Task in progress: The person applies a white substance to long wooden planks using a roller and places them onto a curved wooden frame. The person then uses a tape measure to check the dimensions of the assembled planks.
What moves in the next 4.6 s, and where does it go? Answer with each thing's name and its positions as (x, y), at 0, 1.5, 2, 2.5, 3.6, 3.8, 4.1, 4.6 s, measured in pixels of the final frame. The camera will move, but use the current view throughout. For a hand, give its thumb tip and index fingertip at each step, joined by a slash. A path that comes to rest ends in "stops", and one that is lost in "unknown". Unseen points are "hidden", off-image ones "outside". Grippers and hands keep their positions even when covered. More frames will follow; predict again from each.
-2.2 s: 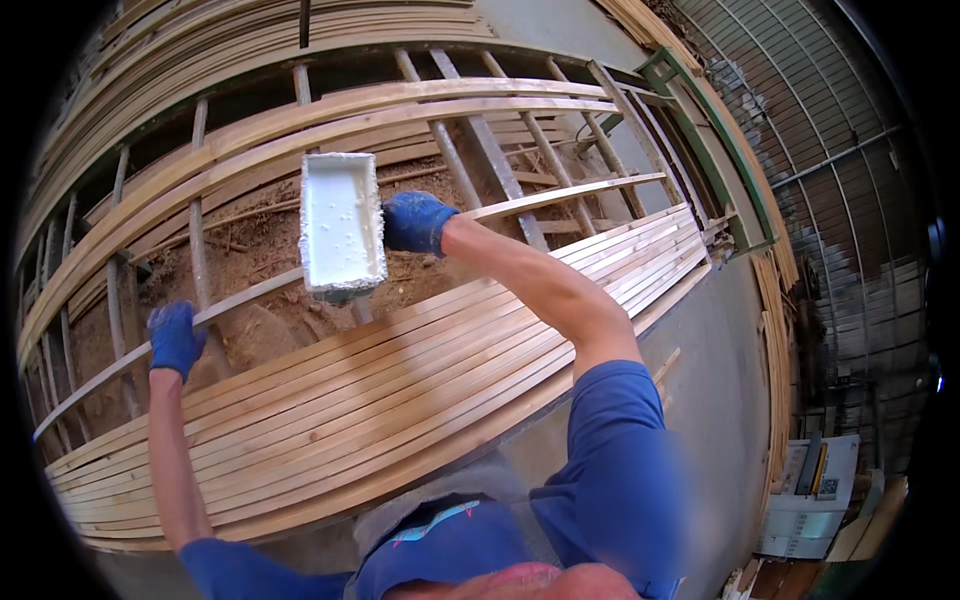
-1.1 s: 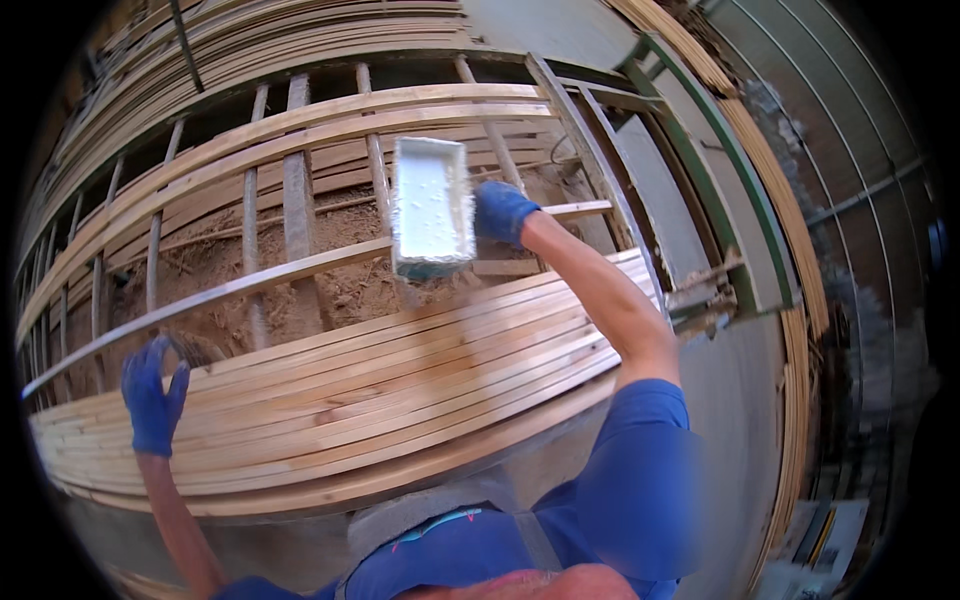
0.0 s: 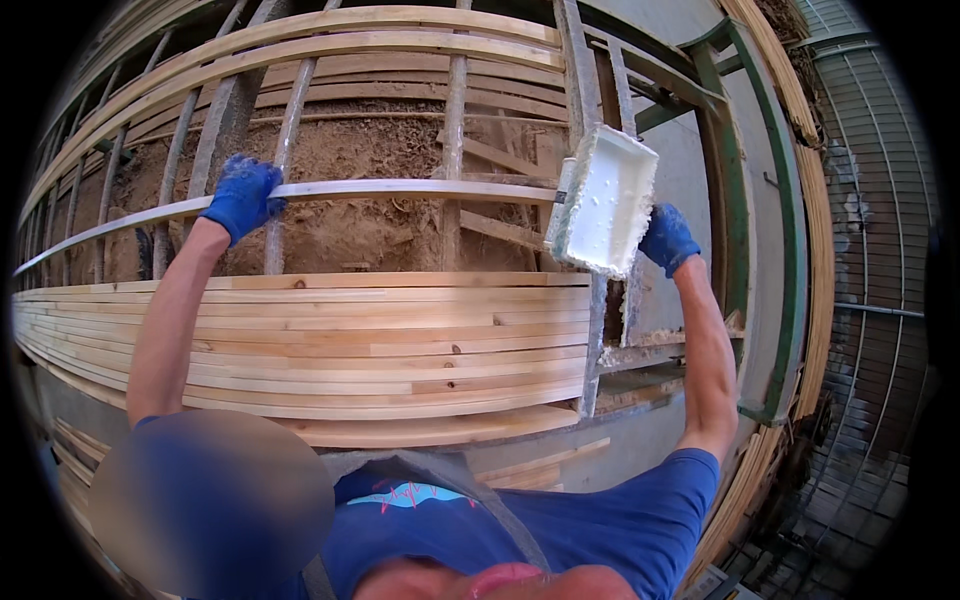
teal glue roller with white hopper: (603, 201) (214, 141) (80, 196) (59, 198) hidden hidden hidden hidden
single long wooden plank: (187, 207) (125, 142) stops
left hand: (275, 202)/(272, 188) (153, 467)/(147, 459) (159, 470)/(163, 467) (179, 490)/(185, 489) (80, 443)/(82, 441) (65, 433)/(67, 431) (55, 422)/(57, 420) (51, 407)/(52, 408)
right hand: (630, 230)/(634, 222) (217, 149)/(217, 135) (81, 211)/(83, 197) (65, 207)/(63, 195) unknown

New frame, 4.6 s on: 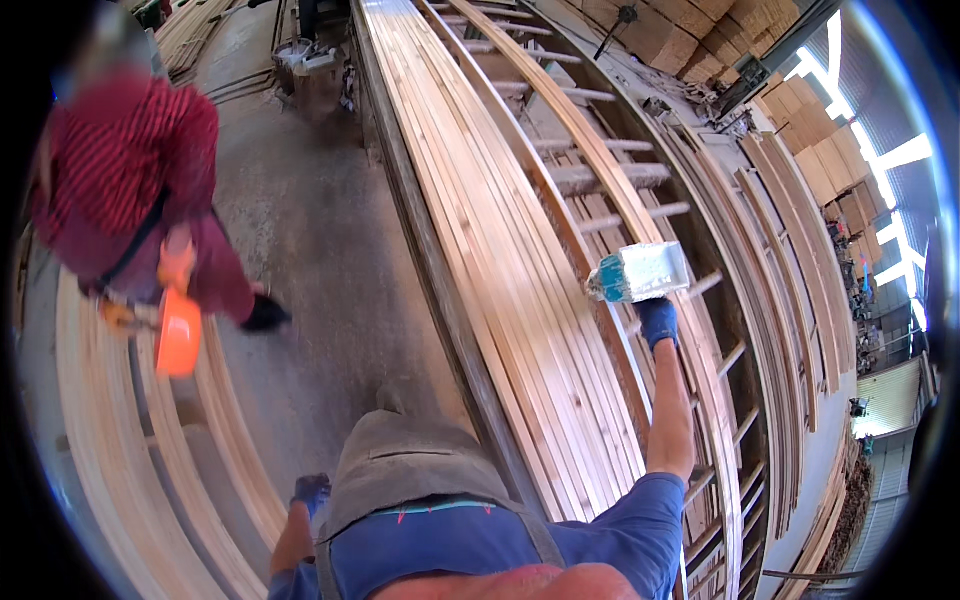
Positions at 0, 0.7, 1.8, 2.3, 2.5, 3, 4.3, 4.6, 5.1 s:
teal glue roller with white hopper: (639, 273) (527, 97) outside outside outside outside (313, 56) (313, 51) (314, 40)
left hand: (327, 477)/(329, 482) (252, 278)/(257, 282) (264, 111)/(265, 115) (269, 98)/(271, 103) (269, 97)/(270, 102) (273, 97)/(276, 102) (211, 126)/(211, 130) (216, 106)/(216, 113) (272, 82)/(273, 90)
right hand: (637, 300)/(631, 289) (532, 120)/(529, 115) (432, 9)/(434, 9) outside outside outside (313, 67)/(315, 72) (313, 59)/(317, 62) (347, 17)/(353, 20)

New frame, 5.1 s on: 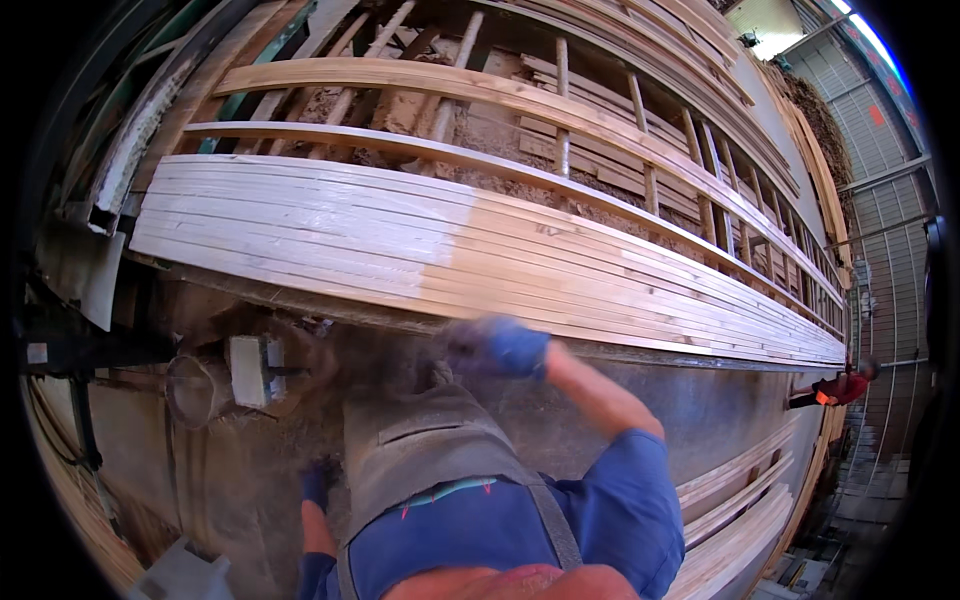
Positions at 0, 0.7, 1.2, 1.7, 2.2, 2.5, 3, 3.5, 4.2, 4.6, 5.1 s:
single long wooden plank: (570, 189) (629, 188) (696, 192) (694, 178) (671, 144) (487, 37) stops
bunch of long wooden planks: (562, 237) (562, 237) (562, 237) (562, 237) (562, 237) (562, 237) (562, 237) (562, 237) (550, 253) (554, 221) (622, 190)
left hand: (320, 460)/(331, 457) (292, 158)/(302, 149) (331, 118)/(326, 147) (300, 112)/(310, 125) (380, 108)/(386, 119) (414, 111)/(411, 121) (305, 246)/(322, 241) (311, 316)/(330, 318) (400, 283)/(417, 286) (410, 274)/(424, 258) (384, 177)/(391, 182)
right hand: (453, 356)/(445, 337) (555, 186)/(548, 173) (650, 209)/(651, 220) (668, 206)/(662, 212) (686, 218)/(684, 225) (584, 171)/(578, 168) (534, 127)/(537, 130) (525, 125)/(534, 135) (571, 238)/(573, 253) (582, 202)/(572, 210) (587, 229)/(594, 237)

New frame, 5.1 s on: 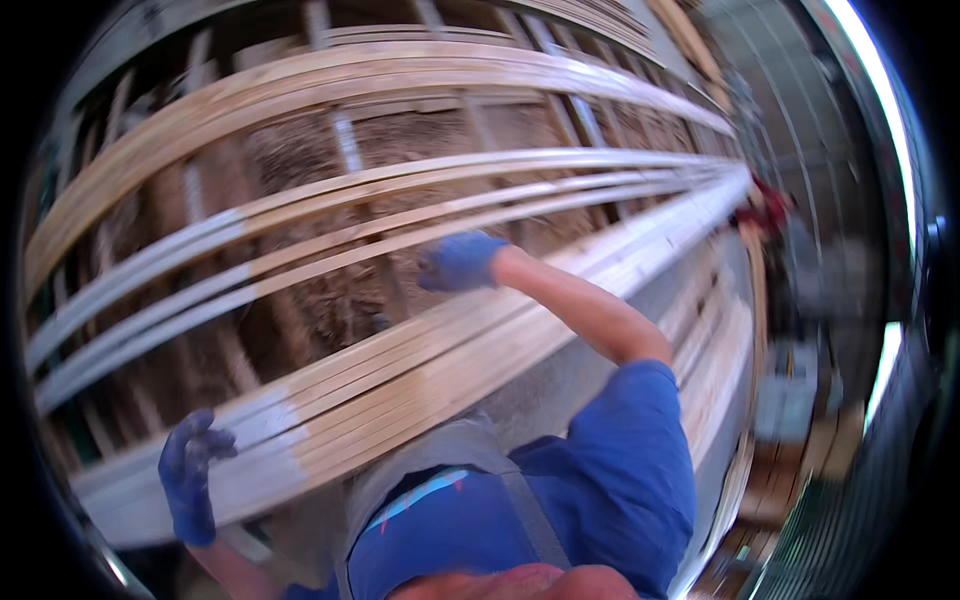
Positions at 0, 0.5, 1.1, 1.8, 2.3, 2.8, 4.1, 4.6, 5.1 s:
teal glue roller with white hopper: (231, 525) (231, 525) (231, 525) (231, 525) (234, 517) (223, 581) (576, 268) (586, 269) (564, 278)
bunch of long wooden planks: (450, 192) (495, 180) (509, 181) (244, 250) (244, 250) (244, 250) (407, 288) (404, 284) (567, 155)
left hand: (196, 438)/(202, 413) (185, 365)/(197, 346) (216, 388)/(227, 358) (322, 539)/(324, 525) (438, 589)/(441, 581) outside/(220, 593) (377, 275)/(325, 285) (346, 277)/(320, 290) (339, 261)/(312, 267)
right hand: (423, 275)/(436, 268) (409, 227)/(416, 231) (432, 227)/(436, 227) (335, 542)/(319, 531) (248, 509)/(244, 501) (259, 578)/(245, 557) (592, 287)/(588, 280) (599, 300)/(595, 288) (583, 298)/(574, 286)

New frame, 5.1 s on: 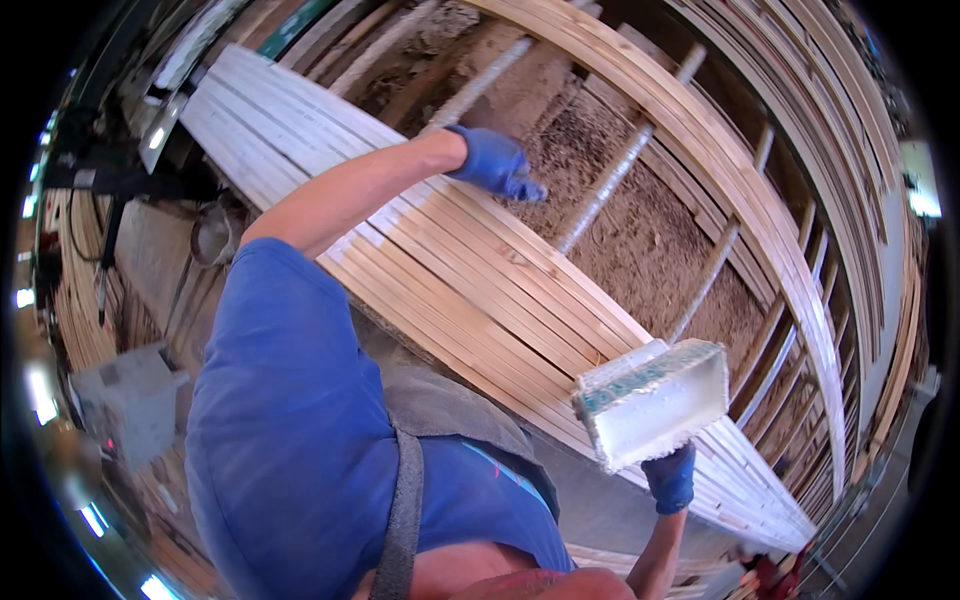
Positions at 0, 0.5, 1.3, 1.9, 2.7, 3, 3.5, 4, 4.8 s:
teal glue roller with white hopper: (653, 403) (421, 225) (673, 397) (735, 468) (786, 506) (790, 514) (802, 528) (804, 531) (807, 535)
left hand: (533, 198)/(511, 184) (235, 239)/(243, 214) (458, 438)/(460, 433) (547, 513)/(548, 508) (758, 594)/(767, 587) (771, 586)/(779, 579) (738, 557)/(734, 557) (711, 559)/(709, 560) (731, 560)/(729, 560)
right hand: (641, 443)/(647, 427) (503, 256)/(491, 238) (677, 379)/(667, 362) (734, 450)/(733, 440) (784, 493)/(785, 486) (788, 502)/(788, 498) (800, 517)/(800, 512) (801, 522)/(800, 519) (805, 530)/(806, 526)

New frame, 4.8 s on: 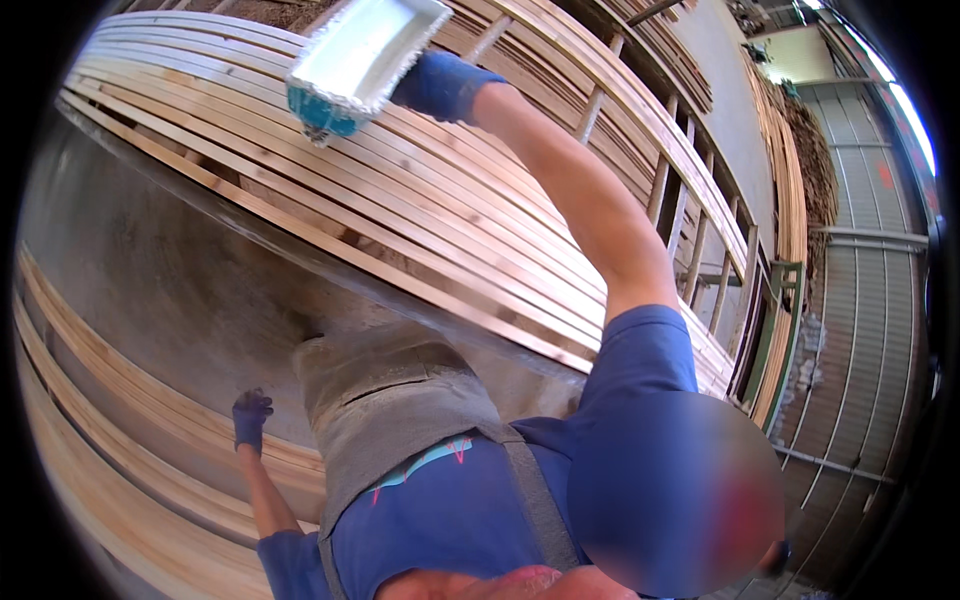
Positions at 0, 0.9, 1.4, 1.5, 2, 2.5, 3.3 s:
teal glue roller with white hopper: (365, 60) (650, 262) (713, 336) (724, 352) (738, 374) (719, 354) (705, 392)
left hand: (257, 389)/(263, 391) (464, 447)/(462, 447) (513, 449)/(516, 446) (543, 451)/(541, 451) (569, 451)/(566, 451) (575, 440)/(573, 439) (592, 443)/(588, 437)
right hand: (397, 90)/(395, 84) (663, 287)/(655, 277) (718, 352)/(715, 346) (728, 366)/(726, 357) (739, 387)/(739, 381) (728, 363)/(723, 356) (710, 407)/(709, 400)

